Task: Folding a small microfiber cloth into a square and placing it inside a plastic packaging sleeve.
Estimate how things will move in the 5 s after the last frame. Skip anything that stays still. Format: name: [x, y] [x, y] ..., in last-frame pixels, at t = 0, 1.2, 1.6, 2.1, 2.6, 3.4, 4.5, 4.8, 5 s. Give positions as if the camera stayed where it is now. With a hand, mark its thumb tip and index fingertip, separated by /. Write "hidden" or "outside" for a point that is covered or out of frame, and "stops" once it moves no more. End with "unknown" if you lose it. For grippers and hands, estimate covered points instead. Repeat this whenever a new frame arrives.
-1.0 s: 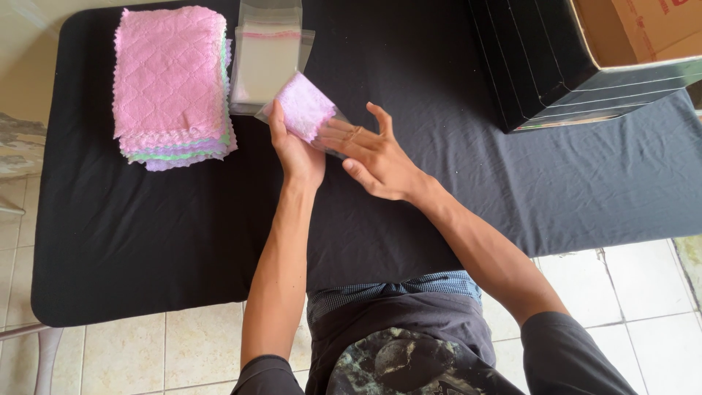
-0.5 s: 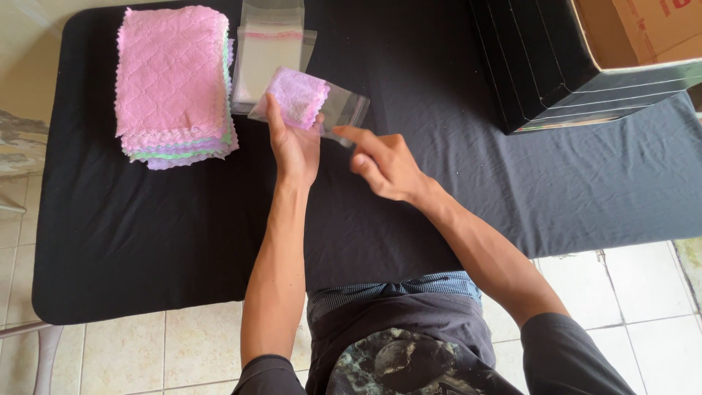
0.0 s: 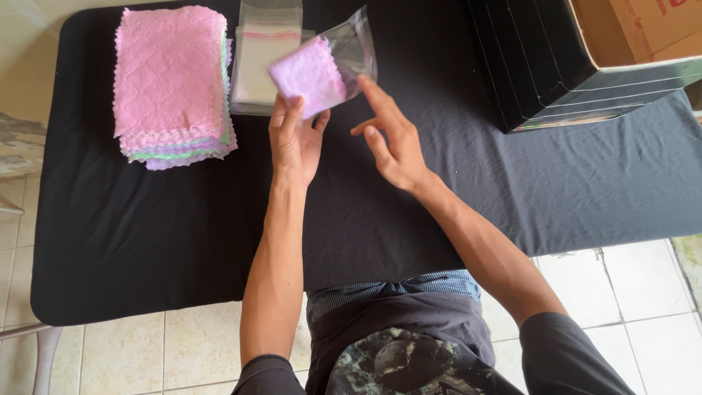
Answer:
folded pink cloth in clear plastic sleeve: [316, 72] [359, 89] [358, 93] [360, 111] [358, 116] [364, 137] [372, 94] [367, 129] [362, 127]
left hand: [302, 97]/[296, 79] [341, 100]/[344, 95] [336, 102]/[341, 94] [337, 107]/[342, 95] [332, 104]/[342, 96] [338, 117]/[344, 108] [351, 117]/[357, 106] [370, 135]/[363, 99] [371, 126]/[371, 113]
right hand: [368, 128]/[363, 85] [381, 100]/[382, 96] [384, 101]/[386, 101] [391, 92]/[386, 99] [378, 100]/[375, 100] [384, 113]/[382, 109] [403, 89]/[396, 92] [385, 104]/[382, 112] [379, 106]/[371, 105]

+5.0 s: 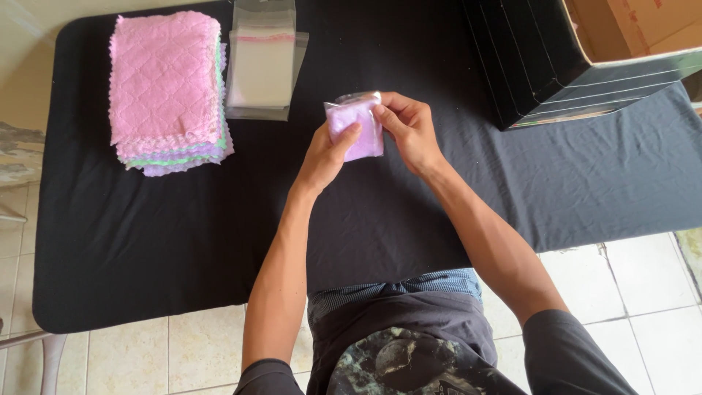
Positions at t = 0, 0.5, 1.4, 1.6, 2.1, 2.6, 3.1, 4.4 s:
folded pink cloth in clear plastic sleeve: [355, 126] [339, 112] [346, 127] [348, 128] [343, 123] [345, 125] [347, 125] outside
left hand: [364, 125]/[364, 112] [350, 115]/[341, 91] [331, 108]/[324, 111] [332, 105]/[331, 108] [336, 111]/[327, 111] [338, 111]/[326, 111] [341, 111]/[330, 112] [341, 120]/[337, 109]
right hand: [371, 105]/[363, 104] [357, 120]/[360, 107] [354, 123]/[354, 113] [355, 121]/[355, 112] [350, 123]/[348, 110] [354, 120]/[352, 113] [357, 120]/[355, 115] [483, 39]/outside

